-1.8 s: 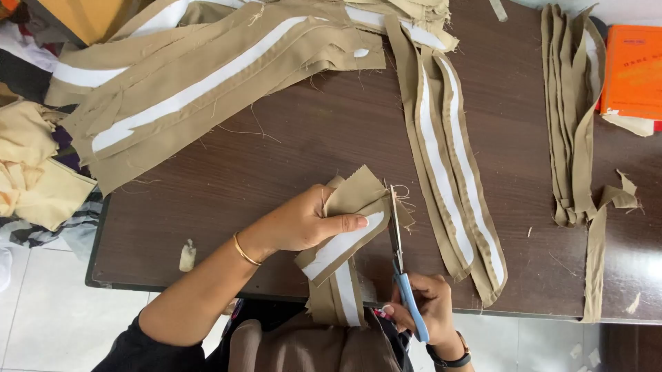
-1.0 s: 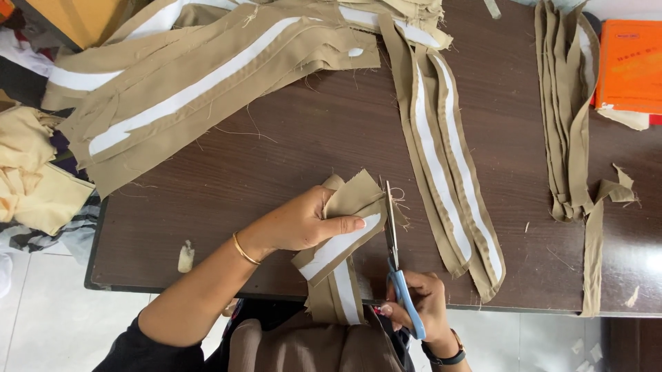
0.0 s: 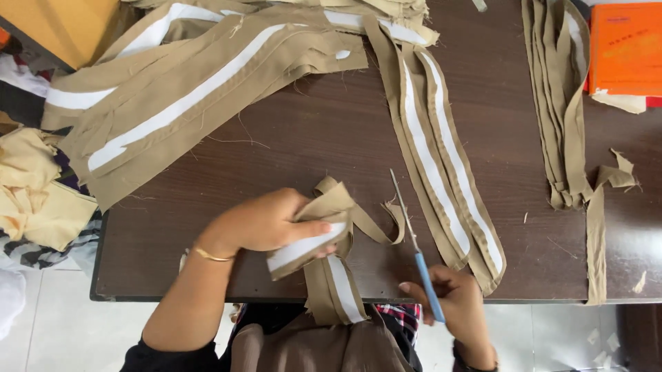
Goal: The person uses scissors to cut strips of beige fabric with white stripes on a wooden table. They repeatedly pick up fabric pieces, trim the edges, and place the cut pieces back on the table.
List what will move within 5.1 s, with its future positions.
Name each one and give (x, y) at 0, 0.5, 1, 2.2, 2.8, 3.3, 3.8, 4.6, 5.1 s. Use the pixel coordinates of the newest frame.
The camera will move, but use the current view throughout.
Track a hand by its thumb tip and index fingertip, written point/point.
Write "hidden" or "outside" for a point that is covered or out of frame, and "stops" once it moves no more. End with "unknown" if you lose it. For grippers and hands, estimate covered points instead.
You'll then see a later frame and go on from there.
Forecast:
blue-handled scissors: (417, 250) (329, 301) (388, 338) (563, 207) (550, 150) (581, 235) (574, 228) (549, 232) (513, 230)
beige fabric strip with white stripe: (326, 248) (216, 343) (313, 135) (446, 129) (463, 135) (453, 142) stops
beige fabric strip with white stripe: (190, 101) (190, 101) (190, 101) (190, 101) (190, 101) (190, 101) (190, 101) (157, 99) outside
thin beige fabric offcut: (370, 225) (273, 252) hidden hidden hidden hidden hidden hidden hidden
left hand: (332, 232)/(331, 248) (130, 301)/(128, 322) (462, 135)/(449, 62) (179, 132)/(158, 106) (79, 168)/(85, 170) (48, 171)/(53, 164) (92, 153)/(79, 144) (36, 155)/(8, 162) outside
right hand: (402, 291)/(418, 299) (338, 340)/(346, 333) (407, 371)/(422, 364) (514, 232)/(533, 228) (529, 187)/(546, 177) (565, 216)/(567, 219) (532, 246)/(530, 246) (507, 265)/(520, 271) (477, 270)/(489, 264)

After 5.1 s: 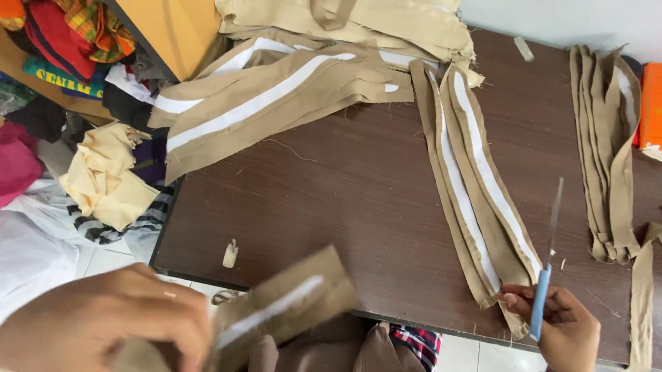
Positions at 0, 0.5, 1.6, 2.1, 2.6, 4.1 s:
blue-handled scissors: (547, 267) (508, 264) (442, 297) (440, 300) (434, 280) (396, 271)
beige fabric strip with white stripe: (248, 325) hidden (359, 143) (360, 137) (362, 134) (352, 122)
right hand: (505, 302)/(519, 298) (474, 304)/(483, 297) (435, 337)/(451, 345) (432, 340)/(444, 344) (421, 317)/(440, 327) (367, 311)/(372, 291)

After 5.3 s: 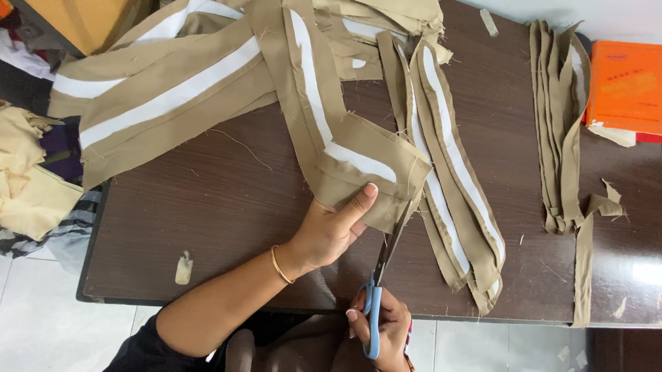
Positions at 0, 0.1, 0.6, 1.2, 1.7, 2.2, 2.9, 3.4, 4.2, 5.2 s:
blue-handled scissors: (376, 279) (376, 279) (379, 283) (386, 294) (383, 291) (378, 284) (375, 284) (383, 282) (383, 280) (379, 273)
beige fabric strip with white stripe: (320, 116) (321, 116) (321, 116) (324, 117) (323, 118) (322, 117) (321, 118) (324, 118) (324, 118) (340, 115)
left hand: (373, 191)/(379, 175) (373, 190)/(375, 180) (376, 194)/(371, 197) (380, 195)/(400, 186) (377, 194)/(390, 177) (375, 189)/(401, 187) (370, 189)/(372, 183) (380, 197)/(372, 209) (380, 198)/(371, 210) (374, 195)/(377, 171)
right hand: (346, 309)/(359, 315) (347, 307)/(360, 318) (346, 317)/(360, 323) (369, 350)/(365, 326) (363, 347)/(361, 319) (352, 324)/(360, 322) (343, 316)/(359, 328) (358, 329)/(363, 318) (356, 324)/(363, 311) (349, 300)/(365, 315)

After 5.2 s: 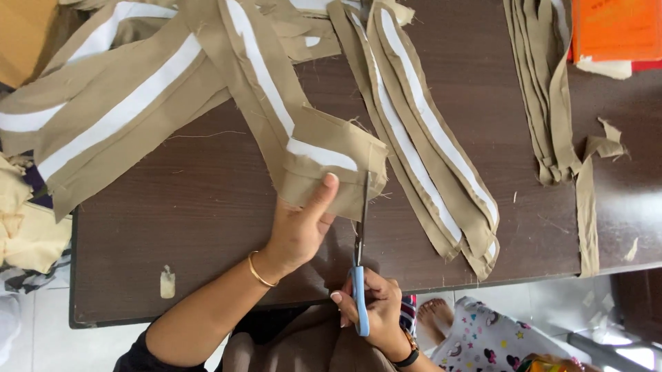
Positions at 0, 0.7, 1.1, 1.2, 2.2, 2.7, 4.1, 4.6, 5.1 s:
left hand: (330, 181)/(331, 156) (323, 167)/(318, 152) (326, 169)/(327, 166) (325, 169)/(325, 166) (327, 174)/(331, 163) (325, 176)/(329, 170) (330, 180)/(329, 197) (331, 180)/(336, 165) (332, 179)/(334, 176)
right hand: (330, 291)/(348, 303) (329, 296)/(347, 297) (331, 299)/(345, 289) (331, 298)/(344, 289) (337, 307)/(341, 289) (330, 301)/(335, 286) (330, 287)/(341, 296) (328, 283)/(342, 297) (332, 283)/(348, 299)

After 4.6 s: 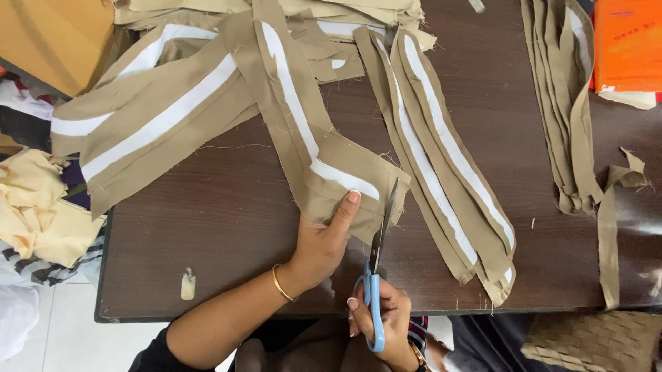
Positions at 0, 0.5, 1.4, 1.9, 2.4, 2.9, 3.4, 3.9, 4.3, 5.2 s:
blue-handled scissors: (372, 269) (375, 269) (380, 278) (388, 285) (401, 288) (400, 285) (401, 288) (404, 289) (410, 297) (402, 286)
beige fabric strip with white stripe: (304, 127) (305, 127) (304, 132) (311, 133) (317, 137) (311, 137) (310, 137) (311, 137) (316, 139) (318, 141)
left hand: (356, 195)/(360, 182) (356, 195)/(358, 192) (359, 195)/(361, 202) (367, 205)/(372, 207) (374, 221)/(374, 220) (374, 226)/(371, 229) (373, 234)/(370, 234) (371, 236)/(368, 231) (372, 245)/(369, 238) (373, 248)/(374, 238)
right hand: (345, 296)/(358, 311) (348, 297)/(363, 313) (356, 310)/(374, 325) (363, 320)/(384, 335) (384, 339)/(395, 330) (379, 323)/(392, 328) (379, 323)/(399, 335) (384, 323)/(411, 336) (397, 347)/(408, 338) (383, 324)/(409, 331)

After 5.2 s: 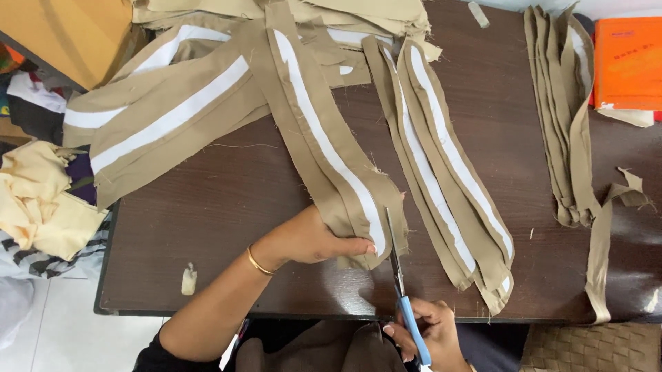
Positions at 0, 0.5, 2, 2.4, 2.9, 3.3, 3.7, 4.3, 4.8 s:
blue-handled scissors: (400, 289) (389, 297) (396, 293) (392, 289) (387, 294) (389, 288) (385, 282) (392, 282) (384, 286)
beige fabric strip with white stripe: (324, 143) (348, 142) (356, 153) (353, 152) (356, 154) (363, 160) (364, 155) (367, 161) (354, 158)
left hand: (374, 249)/(375, 240) (365, 208)/(366, 200) (378, 237)/(383, 214) (378, 236)/(379, 214) (366, 195)/(339, 217) (375, 212)/(332, 230) (376, 209)/(359, 227) (381, 218)/(360, 236) (366, 203)/(343, 208)
right hand: (380, 326)/(406, 335) (369, 337)/(388, 340) (379, 343)/(390, 333) (369, 327)/(390, 336) (364, 335)/(384, 340) (368, 332)/(382, 329) (360, 318)/(382, 328) (367, 319)/(384, 325) (360, 324)/(382, 333)

